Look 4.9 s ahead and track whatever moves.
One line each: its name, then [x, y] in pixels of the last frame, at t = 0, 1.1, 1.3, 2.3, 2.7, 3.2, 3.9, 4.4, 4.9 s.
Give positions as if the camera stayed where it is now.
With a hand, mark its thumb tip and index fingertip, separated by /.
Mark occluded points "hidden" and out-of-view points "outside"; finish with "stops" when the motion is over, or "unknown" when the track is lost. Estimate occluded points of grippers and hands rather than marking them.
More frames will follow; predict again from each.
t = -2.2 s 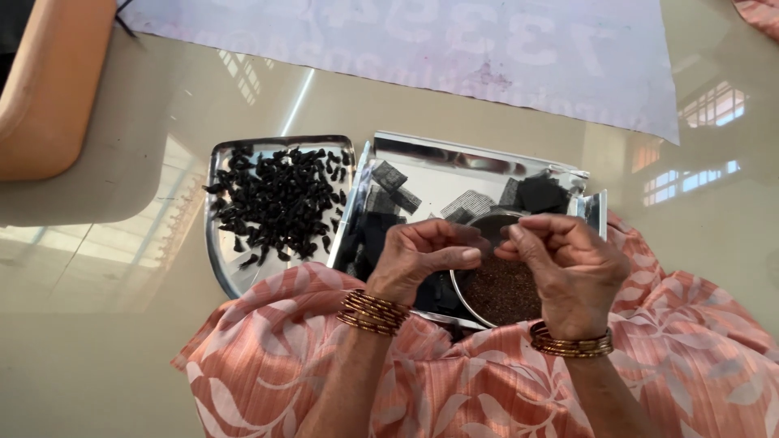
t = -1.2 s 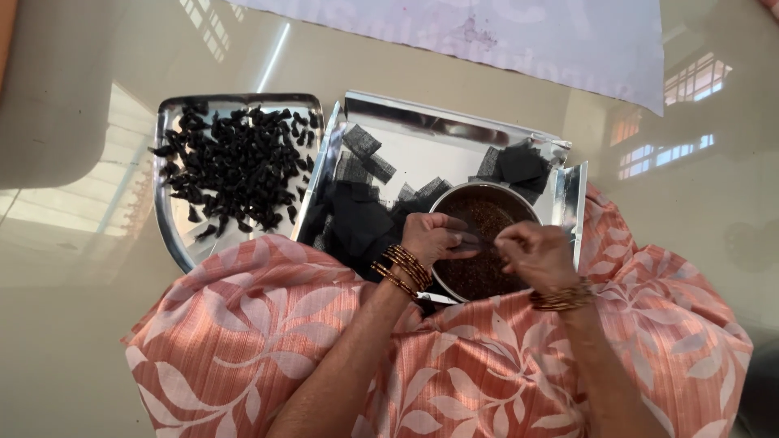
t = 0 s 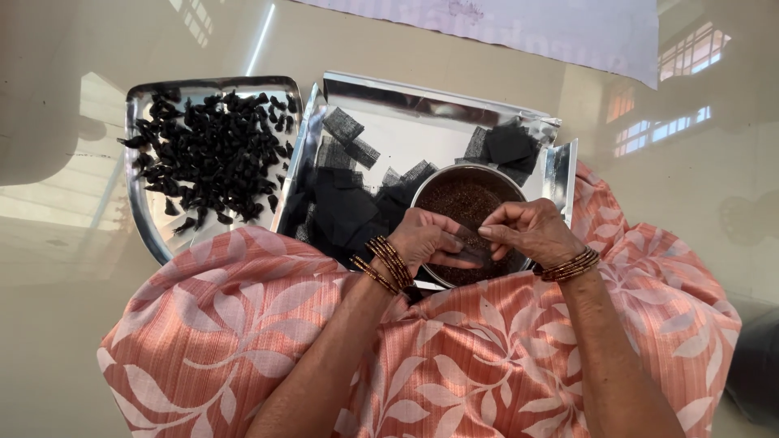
small black mesh cloth piece: [473, 246] [462, 230] [456, 231] [469, 242] [466, 242] [478, 234] [467, 245] [469, 245] [474, 247]
left hand: [458, 243]/[469, 238] [446, 228]/[457, 218] [443, 229]/[454, 220] [455, 231]/[456, 232] [455, 229]/[457, 231] [450, 224]/[462, 219] [454, 246]/[462, 238] [459, 245]/[461, 239] [471, 249]/[462, 238]
right hand: [485, 230]/[483, 229] [475, 265]/[481, 271] [496, 234]/[496, 258] [476, 232]/[478, 233] [479, 235]/[478, 235] [497, 230]/[488, 222] [474, 248]/[476, 242] [469, 251]/[464, 246] [476, 257]/[473, 243]

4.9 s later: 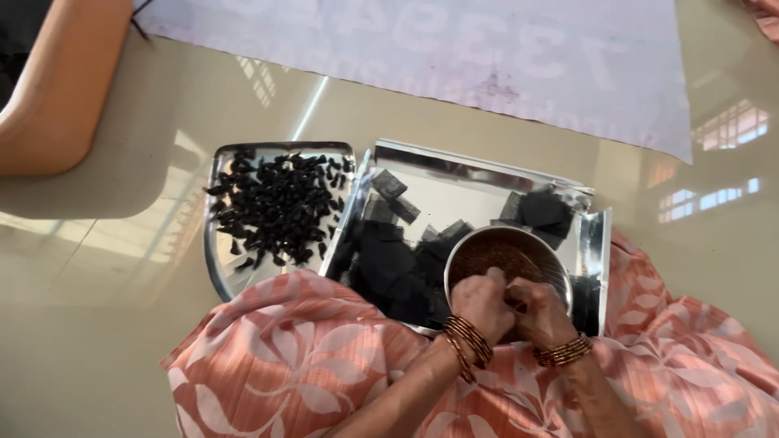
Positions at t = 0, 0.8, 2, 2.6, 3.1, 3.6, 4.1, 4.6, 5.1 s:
small black mesh cloth piece: [510, 298] [512, 292] [522, 290] [525, 285] [534, 297] [528, 305] stops
left hand: [507, 300]/[498, 288] [508, 283]/[509, 288] [518, 283]/[518, 283] [515, 281]/[514, 280] [527, 304]/[533, 297] [520, 304]/[524, 298] [518, 305]/[524, 301] stops
right hand: [512, 309]/[509, 295] [519, 287]/[517, 277] [538, 296]/[517, 277] [539, 286]/[534, 272] [546, 294]/[549, 303] [539, 318]/[528, 290] [560, 329]/[528, 302] [557, 319]/[541, 299] [531, 321]/[526, 291]

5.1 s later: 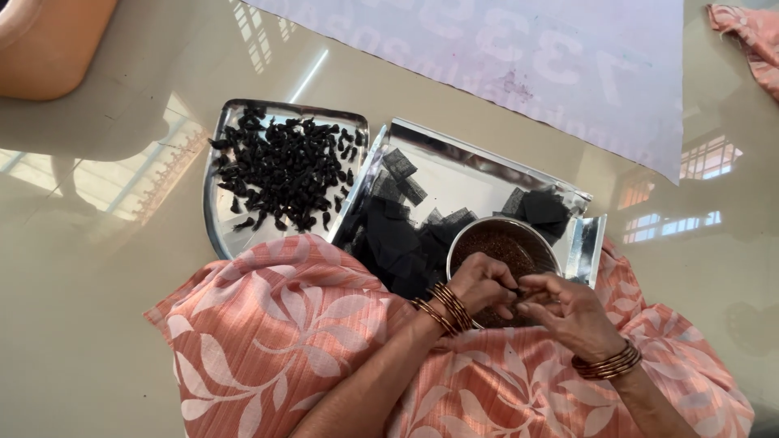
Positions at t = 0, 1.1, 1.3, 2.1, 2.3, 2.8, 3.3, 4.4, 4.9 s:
small black mesh cloth piece: [517, 293] [513, 308] [519, 302] [519, 303] [523, 310] [520, 304] [521, 296] [534, 286] [500, 274]
left hand: [513, 293]/[513, 294] [504, 305]/[506, 306] [513, 302]/[516, 300] [512, 295]/[511, 292] [526, 303]/[528, 298] [528, 300]/[518, 304] [515, 296]/[515, 292] [520, 286]/[529, 279] [494, 275]/[497, 267]
right hand: [523, 306]/[519, 278] [525, 314]/[513, 292] [526, 307]/[533, 308] [535, 309]/[528, 300] [530, 314]/[528, 323] [530, 307]/[532, 313] [528, 300]/[525, 304] [544, 293]/[545, 291] [506, 273]/[502, 273]

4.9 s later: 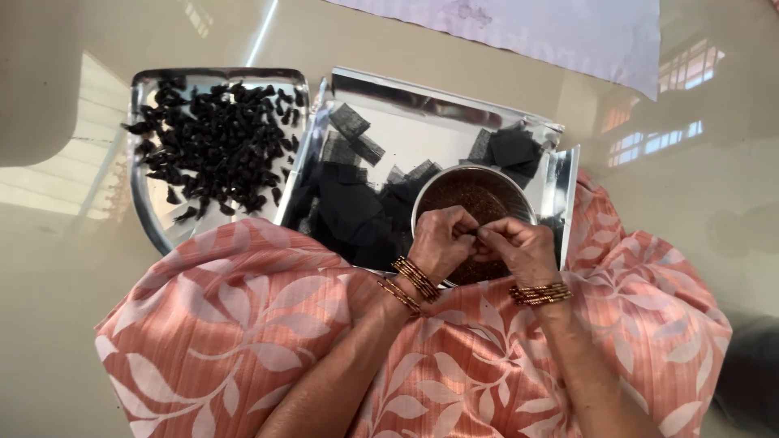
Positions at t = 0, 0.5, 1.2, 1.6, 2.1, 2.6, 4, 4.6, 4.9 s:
left hand: [470, 236]/[472, 227] [469, 236]/[468, 232] [467, 234]/[470, 228] [455, 247]/[466, 234] [455, 247]/[460, 237] [452, 245]/[456, 235] [462, 241]/[462, 236] stops
right hand: [484, 232]/[480, 232] [487, 231]/[484, 229] [491, 229]/[488, 220] [481, 237]/[478, 230] [470, 246]/[466, 234] [481, 237]/[480, 231] [475, 238]/[469, 237] [477, 243]/[479, 237] [483, 236]/[484, 235]

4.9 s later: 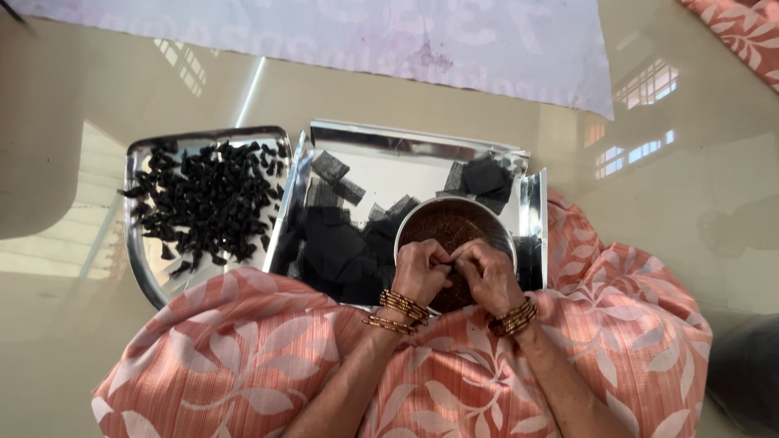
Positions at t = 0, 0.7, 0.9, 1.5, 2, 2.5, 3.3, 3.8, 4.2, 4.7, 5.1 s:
small black mesh cloth piece: [452, 264] [449, 259] [446, 259] [459, 258] [460, 259] [466, 258] [463, 261] [463, 265] [468, 266] stops
left hand: [445, 265]/[445, 260] [445, 259]/[446, 255] [443, 257]/[443, 253] [448, 254]/[446, 253] [451, 254]/[452, 255] [455, 257]/[455, 253] [460, 262]/[457, 260] [456, 262]/[458, 261] [459, 263]/[461, 262] [465, 276]/[461, 273] [464, 275]/[460, 271]
right hand: [462, 260]/[462, 259] [456, 269]/[445, 258] [470, 259]/[451, 250] [468, 258]/[459, 248] [465, 262]/[463, 257] [475, 260]/[471, 251] [470, 265]/[460, 256] [468, 263]/[468, 256] [475, 264]/[477, 257] [477, 275]/[469, 262] [476, 271]/[474, 273]

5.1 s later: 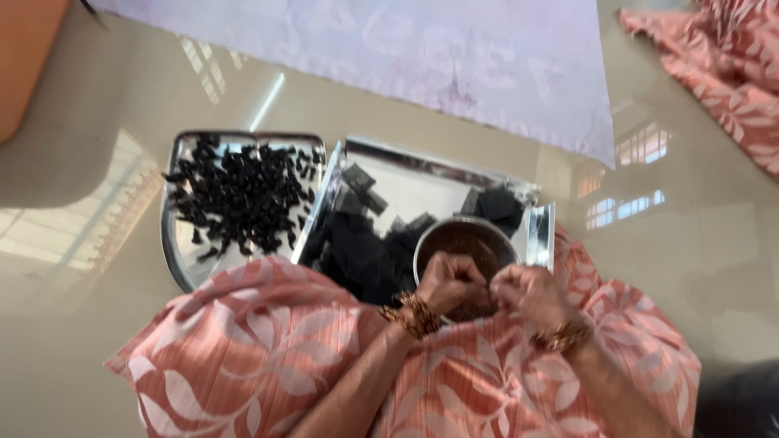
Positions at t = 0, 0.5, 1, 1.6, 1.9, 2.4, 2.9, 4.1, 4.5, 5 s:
small black mesh cloth piece: [488, 286] [493, 268] [489, 269] [483, 263] [484, 263] [486, 264] [487, 265] [496, 274] stops
left hand: [484, 290]/[481, 285] [483, 268]/[483, 267] [478, 265]/[479, 264] [473, 259]/[475, 258] [473, 260]/[474, 260] [474, 260]/[476, 261] [475, 261]/[477, 263] [487, 273]/[485, 273] stops
right hand: [495, 287]/[492, 289] [505, 269]/[500, 263] [503, 270]/[502, 262] [491, 273]/[489, 271] [486, 274]/[488, 268] [491, 272]/[495, 264] [489, 274]/[492, 267] [503, 275]/[496, 265] [501, 280]/[495, 274] [504, 279]/[502, 275]

